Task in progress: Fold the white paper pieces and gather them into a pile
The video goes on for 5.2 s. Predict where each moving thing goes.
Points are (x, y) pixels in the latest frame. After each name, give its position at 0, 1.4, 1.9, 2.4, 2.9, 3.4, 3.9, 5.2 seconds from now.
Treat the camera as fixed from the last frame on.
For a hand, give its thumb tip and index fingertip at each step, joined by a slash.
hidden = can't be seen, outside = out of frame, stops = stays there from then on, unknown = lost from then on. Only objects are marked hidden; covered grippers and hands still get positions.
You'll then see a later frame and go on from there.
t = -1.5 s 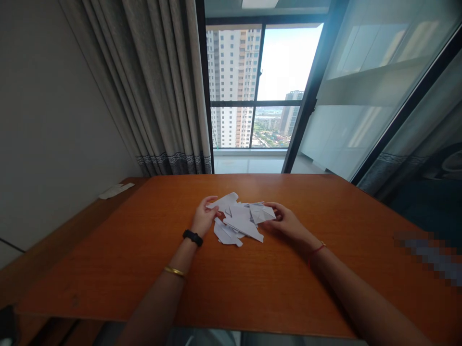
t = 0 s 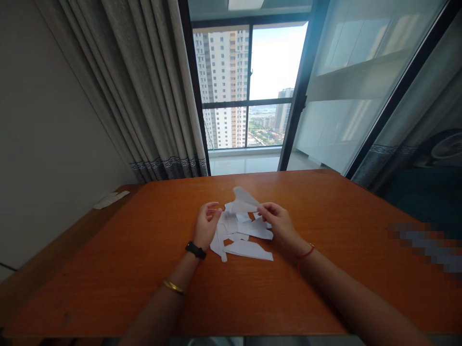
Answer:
white paper triangle with notch: (245, 199) (238, 215) (244, 219) (248, 226) (248, 221) (251, 224) (250, 224) (214, 198)
left hand: (219, 209)/(217, 204) (237, 219)/(235, 214) (240, 224)/(236, 220) (240, 228)/(238, 231) (237, 223)/(236, 228) (240, 226)/(239, 231) (239, 228)/(240, 234) (212, 209)/(210, 211)
right hand: (260, 207)/(260, 210) (249, 229)/(236, 220) (249, 222)/(248, 214) (256, 216)/(255, 215) (256, 214)/(257, 216) (258, 212)/(259, 211) (258, 213)/(263, 210) (243, 213)/(246, 210)

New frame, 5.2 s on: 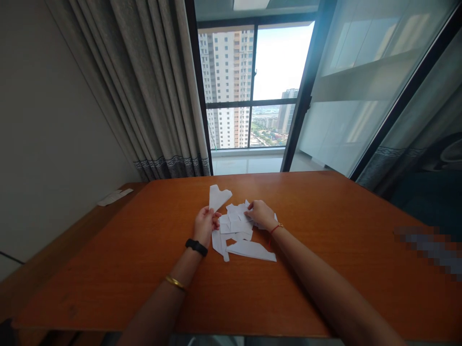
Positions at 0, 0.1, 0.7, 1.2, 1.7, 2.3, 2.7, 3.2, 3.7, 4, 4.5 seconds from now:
white paper triangle with notch: (218, 197) (219, 197) (232, 198) (236, 197) (240, 205) (231, 204) stops
white paper triangle: (244, 213) (244, 213) (225, 200) (230, 197) (240, 205) (232, 204) stops
left hand: (215, 208)/(213, 210) (215, 208)/(213, 210) (225, 209)/(222, 208) (232, 213)/(231, 209) (230, 213)/(232, 209) (220, 208)/(219, 201) (222, 210)/(219, 200) (219, 206)/(215, 201) (219, 207)/(217, 205) (223, 211)/(217, 201) (220, 208)/(219, 205)
right hand: (247, 213)/(249, 211) (249, 211)/(251, 210) (232, 203)/(237, 199) (232, 201)/(241, 199) (236, 207)/(238, 208) (229, 204)/(230, 205) (230, 206)/(231, 209) stops

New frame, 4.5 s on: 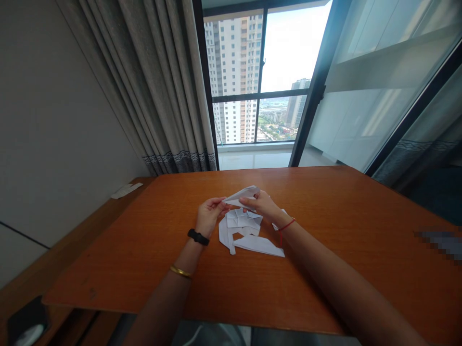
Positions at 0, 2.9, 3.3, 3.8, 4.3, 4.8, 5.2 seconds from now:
white paper triangle with notch: (242, 196) (306, 179) stops
white paper triangle: (242, 196) (306, 179) stops
folded white paper square: hidden (277, 219) (273, 208) (271, 202) (265, 202) (272, 199) (254, 214)
folded white paper square: hidden (243, 218) (237, 219) (245, 205) (255, 220) (237, 209) (248, 215)
left hand: (227, 203)/(225, 199) (238, 221)/(238, 212) (236, 222)/(236, 202) (238, 210)/(239, 208) (244, 219)/(249, 208) (236, 208)/(237, 206) (245, 214)/(241, 212)
right hand: (240, 200)/(240, 201) (275, 221)/(284, 215) (273, 202)/(272, 207) (276, 201)/(275, 208) (265, 212)/(267, 201) (272, 202)/(273, 205) (260, 215)/(262, 221)

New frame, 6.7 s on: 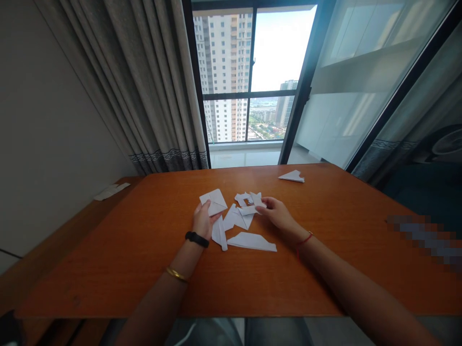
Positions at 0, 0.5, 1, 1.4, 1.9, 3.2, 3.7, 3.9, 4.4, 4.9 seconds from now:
folded white paper square: (213, 202) (219, 206) (226, 208) (235, 215) (242, 213) (247, 217) (247, 216) (249, 218) (250, 216) (249, 212)
folded white paper square: (213, 202) (219, 206) (224, 209) (233, 215) hidden hidden hidden hidden hidden hidden
folded white paper square: (244, 219) (245, 220) (257, 215) (243, 214) (241, 213) (247, 217) (247, 217) (249, 218) (250, 216) (249, 212)
small angular white paper piece: (253, 206) (267, 196) stops
left hand: (211, 201)/(211, 199) (218, 202)/(219, 201) (224, 205)/(224, 205) (235, 209)/(239, 207) (239, 211)/(241, 206) (241, 223)/(238, 223) (239, 219)/(241, 220) (241, 222)/(240, 222) (242, 222)/(241, 222) (242, 218)/(237, 217)
right hand: (258, 207)/(259, 202) (247, 227)/(251, 215) (259, 218)/(261, 205) (251, 211)/(253, 206) (248, 214)/(249, 209) (250, 227)/(252, 221) (251, 221)/(254, 219) (250, 221)/(254, 219) (250, 219)/(255, 220) (253, 210)/(255, 211)

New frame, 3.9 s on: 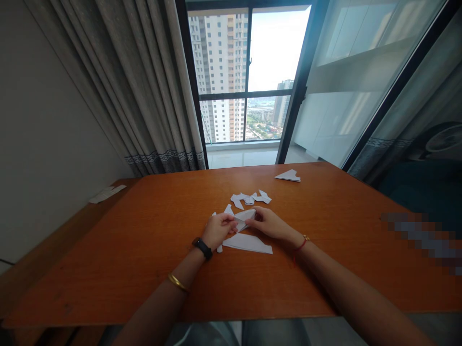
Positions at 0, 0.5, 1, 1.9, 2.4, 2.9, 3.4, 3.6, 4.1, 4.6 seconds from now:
folded white paper square: (244, 219) (246, 217) (245, 213) (284, 195) (298, 189) stops
folded white paper square: (244, 219) (245, 217) (244, 214) (283, 196) (298, 189) stops
small angular white paper piece: (263, 197) (263, 197) (263, 197) (263, 197) (258, 198) (255, 201) (239, 197) (230, 210) (219, 203) (220, 202)
left hand: (237, 223)/(236, 223) (238, 223)/(237, 224) (238, 219)/(233, 219) (233, 216)/(232, 214) (233, 215)/(232, 215) (235, 216)/(234, 217) (230, 214)/(227, 207) (232, 214)/(228, 206) (222, 205)/(217, 209) (223, 206)/(218, 210)
right hand: (246, 222)/(250, 220) (246, 220)/(251, 221) (249, 211)/(251, 211) unknown

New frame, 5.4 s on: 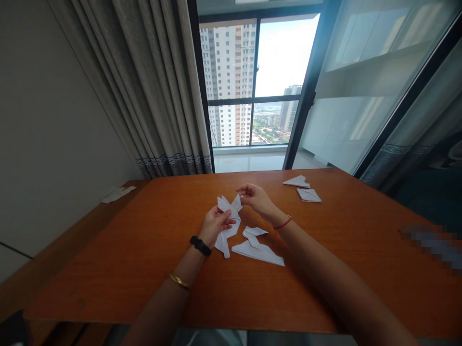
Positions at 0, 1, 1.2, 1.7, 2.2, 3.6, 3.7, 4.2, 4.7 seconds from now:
small angular white paper piece: (228, 208) (222, 206) (224, 204) (223, 203) (234, 203) (256, 212) stops
small angular white paper piece: (232, 206) (227, 202) (229, 200) (226, 201) (234, 202) (253, 212) stops
small angular white paper piece: (253, 235) (242, 194) (241, 188) (233, 198) (237, 201) (255, 212) stops
left hand: (233, 210)/(227, 211) (227, 208)/(224, 209) (228, 209)/(226, 208) (225, 207)/(224, 206) (235, 209)/(224, 200) (257, 205)/(249, 200) (259, 211)/(248, 200) (254, 215)/(255, 214) (254, 217)/(252, 210)
right hand: (240, 201)/(237, 192) (251, 194)/(249, 194) (251, 188)/(247, 191) (240, 200)/(235, 204) (236, 204)/(241, 208) (258, 213)/(256, 211) stops

